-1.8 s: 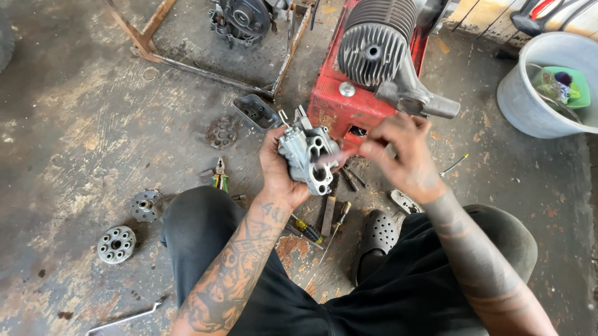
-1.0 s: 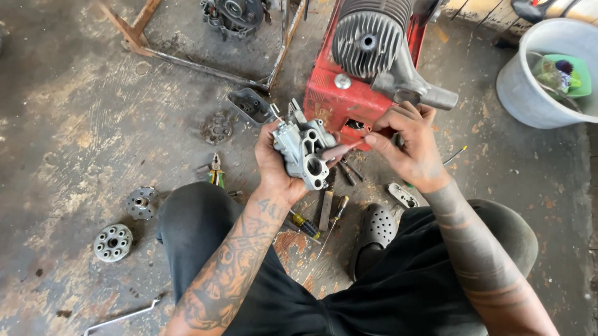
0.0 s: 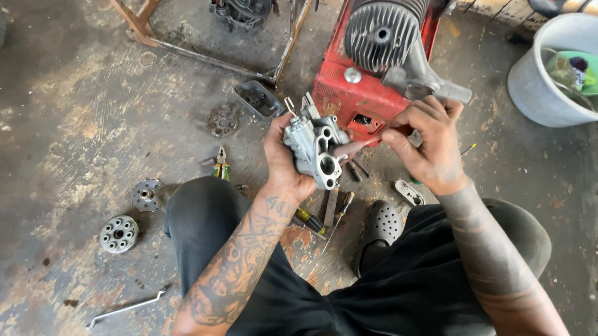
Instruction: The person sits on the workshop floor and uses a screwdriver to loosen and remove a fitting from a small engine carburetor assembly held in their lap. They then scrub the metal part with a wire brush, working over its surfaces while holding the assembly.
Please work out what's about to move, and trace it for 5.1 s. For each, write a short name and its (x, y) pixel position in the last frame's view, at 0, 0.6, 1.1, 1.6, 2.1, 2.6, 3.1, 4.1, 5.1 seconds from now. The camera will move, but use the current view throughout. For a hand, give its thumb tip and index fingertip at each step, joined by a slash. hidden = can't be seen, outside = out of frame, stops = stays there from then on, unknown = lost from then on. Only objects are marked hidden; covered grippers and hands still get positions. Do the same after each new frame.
silver carburetor: (314, 148) (318, 151) (316, 153) (316, 154) (321, 160) (324, 163) (334, 168) (314, 153) (308, 145)
red-handled brush: (359, 145) (340, 170) (359, 131) (342, 159) (340, 156) (352, 135) (342, 144) (338, 160) (342, 148)
left hand: (290, 108)/(324, 116) (293, 112)/(325, 122) (291, 112)/(322, 122) (292, 110)/(324, 125) (300, 109)/(334, 121) (305, 112)/(337, 125) (318, 117)/(346, 127) (291, 108)/(323, 121) (285, 107)/(310, 117)
right hand: (374, 142)/(386, 136) (359, 155)/(370, 149) (376, 130)/(391, 129) (359, 150)/(378, 143) (361, 149)/(377, 143) (373, 136)/(391, 127) (368, 137)/(391, 124) (360, 147)/(380, 135) (360, 144)/(375, 138)

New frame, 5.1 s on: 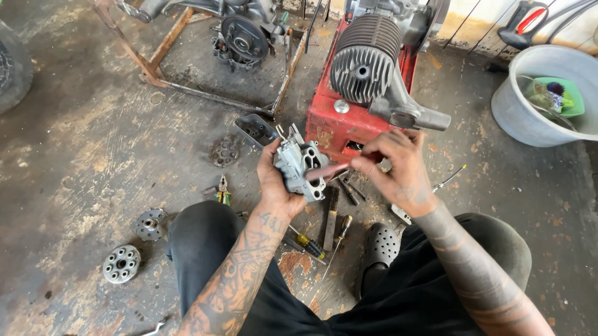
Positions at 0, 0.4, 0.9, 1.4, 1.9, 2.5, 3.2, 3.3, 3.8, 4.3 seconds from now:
red-handled brush: (332, 169) (328, 178) (330, 178) (330, 173) (332, 171) (323, 177) (323, 179) (329, 172) (319, 189) (326, 174)
right hand: (347, 165)/(362, 160) (345, 171)/(359, 164) (344, 172)/(358, 168) (345, 168)/(358, 165) (345, 168)/(355, 166) (338, 171)/(348, 169) (340, 171)/(352, 167) (343, 168)/(356, 165) (336, 178)/(350, 175) (343, 169)/(356, 168)

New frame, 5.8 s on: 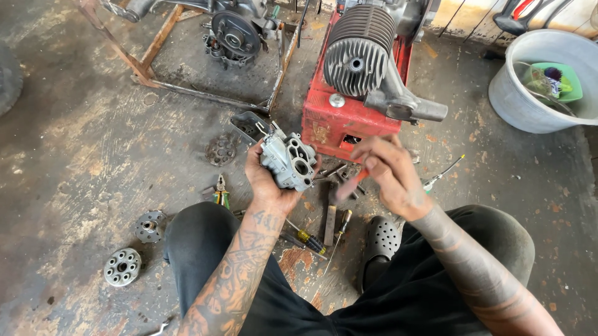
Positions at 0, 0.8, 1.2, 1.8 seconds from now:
red-handled brush: (353, 182) (333, 201) (323, 179) (327, 156)
right hand: (365, 161)/(348, 160) (345, 173)/(333, 150) (336, 151)/(344, 146) (348, 135)/(349, 146)

